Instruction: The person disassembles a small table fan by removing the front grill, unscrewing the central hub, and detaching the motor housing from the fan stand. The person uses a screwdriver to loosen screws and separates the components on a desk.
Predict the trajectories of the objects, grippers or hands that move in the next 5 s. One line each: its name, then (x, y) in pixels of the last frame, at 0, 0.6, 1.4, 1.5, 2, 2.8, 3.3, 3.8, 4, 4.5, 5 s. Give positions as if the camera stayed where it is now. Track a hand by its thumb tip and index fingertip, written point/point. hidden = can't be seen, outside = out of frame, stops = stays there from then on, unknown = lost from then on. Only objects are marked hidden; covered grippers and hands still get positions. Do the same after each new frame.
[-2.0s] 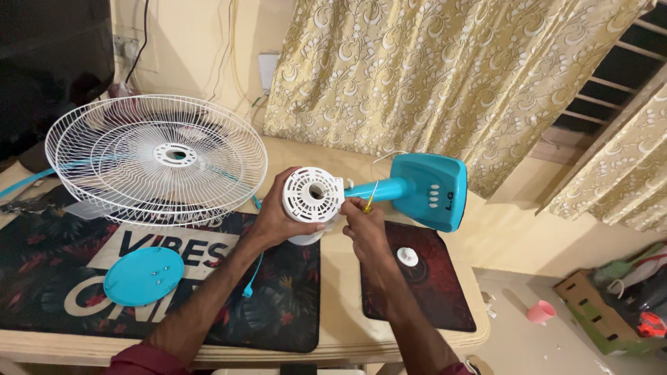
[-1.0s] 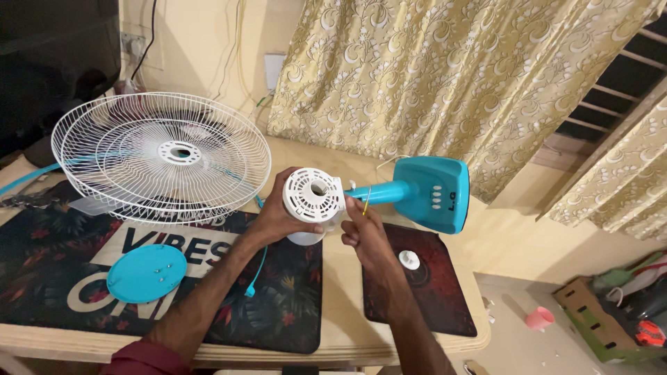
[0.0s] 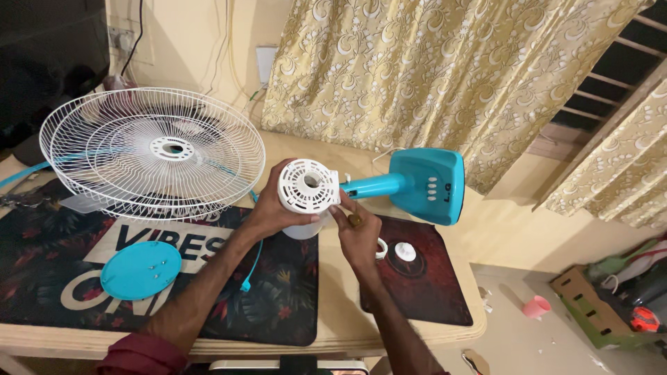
yellow-handled screwdriver: (354, 219) (359, 213) (358, 219) (357, 222) (352, 224) (350, 225) (351, 229) (350, 224) (353, 223) (341, 199) (337, 192)
left hand: (316, 219)/(296, 160) (315, 218)/(295, 158) (325, 214)/(283, 163) (324, 212)/(281, 163) (327, 213)/(280, 161) (327, 214)/(283, 161) (326, 212)/(286, 160) (326, 211)/(285, 160) stops
right hand: (333, 208)/(341, 191) (336, 207)/(345, 193) (352, 216)/(353, 207) (350, 218)/(354, 213) (343, 218)/(348, 213) (341, 217)/(346, 212) (341, 220)/(346, 215) (342, 216)/(347, 212) (344, 215)/(349, 210) (342, 216)/(342, 214) (350, 196)/(351, 193)

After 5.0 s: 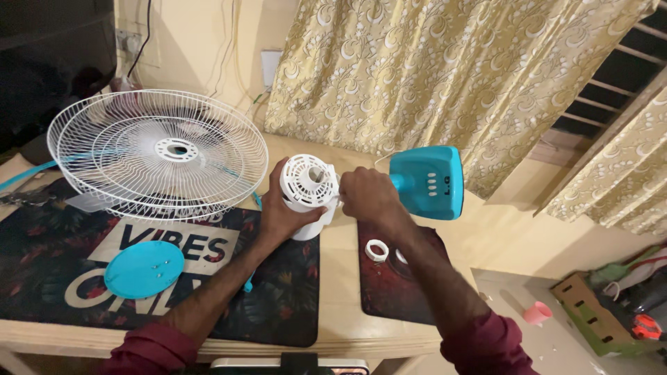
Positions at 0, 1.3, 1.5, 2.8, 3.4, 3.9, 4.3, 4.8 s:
white slotted round motor cover: (310, 179) (312, 193) (311, 186) (267, 145) (180, 133) (180, 145) stops
yellow-handled screwdriver: (338, 195) (354, 186) (354, 182) (351, 195) (349, 193) (350, 192) stops
left hand: (323, 211)/(284, 159) (326, 222)/(295, 169) (325, 214)/(292, 164) (291, 165)/(242, 126) (197, 160)/(155, 109) (198, 167)/(168, 137) (282, 206)/(276, 162) (311, 225)/(281, 168)
right hand: (350, 199)/(352, 195) (339, 194)/(340, 194) (336, 188)/(335, 189) (330, 210)/(328, 181) (328, 208)/(325, 181) (328, 206)/(326, 180) (328, 206)/(325, 181) (330, 207)/(330, 185)

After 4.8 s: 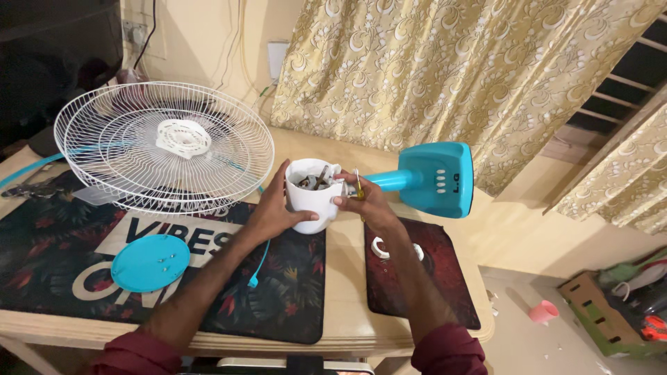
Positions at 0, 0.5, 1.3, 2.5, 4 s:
teal fan stand with white motor housing: (379, 182) (379, 186) (373, 184) (373, 186) (365, 174)
yellow-handled screwdriver: (360, 190) (356, 194) (393, 197) (375, 259) (375, 259)
left hand: (316, 219)/(287, 161) (308, 216)/(288, 162) (303, 218)/(288, 164) (303, 216)/(286, 165) (325, 249)/(340, 206)
right hand: (335, 202)/(335, 179) (330, 209)/(336, 174) (374, 194)/(380, 188) (366, 249)/(373, 243) (359, 161)/(348, 168)

